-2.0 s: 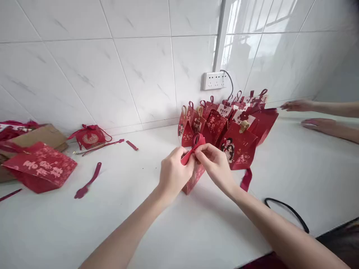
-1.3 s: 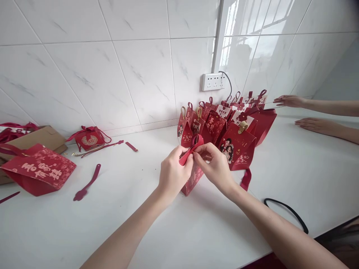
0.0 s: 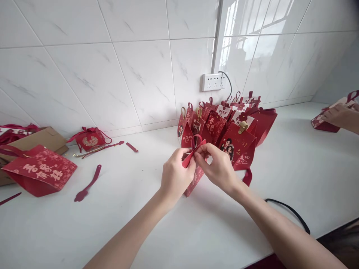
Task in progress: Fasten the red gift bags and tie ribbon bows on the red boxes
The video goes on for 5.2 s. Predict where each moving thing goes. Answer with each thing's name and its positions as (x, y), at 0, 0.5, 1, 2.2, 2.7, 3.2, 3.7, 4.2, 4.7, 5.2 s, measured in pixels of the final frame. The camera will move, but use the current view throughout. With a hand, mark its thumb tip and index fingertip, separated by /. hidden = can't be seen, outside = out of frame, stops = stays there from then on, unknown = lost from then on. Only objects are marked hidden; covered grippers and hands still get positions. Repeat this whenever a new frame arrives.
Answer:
left hand: (191, 158)/(192, 155) (191, 158)/(192, 159) (191, 155)/(194, 158) (192, 155)/(193, 150) (192, 153)/(191, 157) (193, 154)/(191, 159) (194, 154)/(193, 159) (198, 156)/(190, 159) (194, 161)/(188, 163) (197, 159)/(186, 165)
right hand: (198, 154)/(197, 157) (198, 154)/(196, 157) (198, 153)/(197, 158) (200, 154)/(198, 159) (200, 153)/(198, 147) (199, 155)/(195, 154) (199, 154)/(196, 155) stops

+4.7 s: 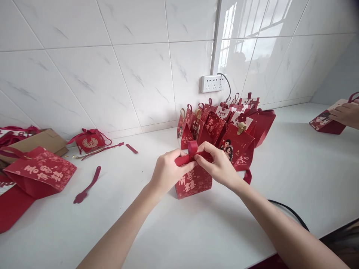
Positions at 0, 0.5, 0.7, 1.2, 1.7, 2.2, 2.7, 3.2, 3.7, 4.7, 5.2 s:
left hand: (193, 162)/(187, 164) (196, 160)/(185, 166) (195, 159)/(184, 166) (193, 159)/(184, 167) (188, 158)/(187, 160) (188, 158)/(188, 162) (189, 158)/(188, 161) (188, 157)/(187, 164) (190, 158)/(188, 163) (190, 158)/(188, 164) (191, 158)/(191, 156)

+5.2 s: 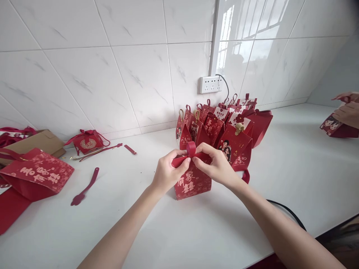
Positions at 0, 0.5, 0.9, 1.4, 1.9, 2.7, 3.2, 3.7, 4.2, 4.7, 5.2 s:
red gift box with gold characters and ribbon loop: (192, 178) (192, 178) (192, 177) (192, 178) (192, 178) (193, 178) (192, 178) (191, 175) (211, 187) (220, 191) (248, 213)
left hand: (189, 159)/(189, 157) (189, 158)/(188, 159) (190, 158)/(188, 160) (190, 159)/(188, 159) (189, 158)/(188, 161) (191, 159)/(186, 164) (190, 158)/(185, 165) (185, 175)/(184, 169) (218, 215)/(210, 176) (207, 194)/(195, 164) (219, 217)/(213, 195)
right hand: (195, 158)/(193, 159) (194, 157)/(194, 160) (194, 156)/(194, 160) (195, 157)/(194, 160) (196, 157)/(194, 160) (195, 158)/(196, 161) (195, 158)/(195, 161) (205, 143)/(199, 137) (214, 145)/(239, 163) (229, 155)/(227, 158) (269, 160)/(265, 168)

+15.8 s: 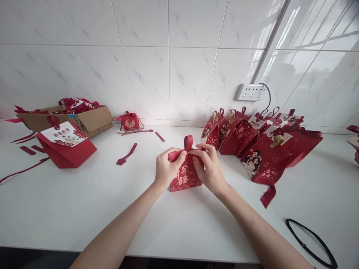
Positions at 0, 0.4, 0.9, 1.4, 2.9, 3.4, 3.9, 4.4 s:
red gift box with gold characters and ribbon loop: (186, 171) (186, 171) (188, 173) (189, 173) (191, 176) stops
left hand: (185, 152)/(185, 155) (185, 151)/(185, 156) (189, 157)/(188, 159) (188, 157)/(188, 158) (192, 162)/(190, 164) (190, 161)/(190, 164) stops
right hand: (196, 157)/(189, 153) (197, 158)/(190, 155) (197, 155)/(195, 155) (198, 154)/(194, 155) (196, 154)/(197, 157) (196, 157)/(194, 161) (195, 157)/(194, 161) (198, 160)/(194, 158)

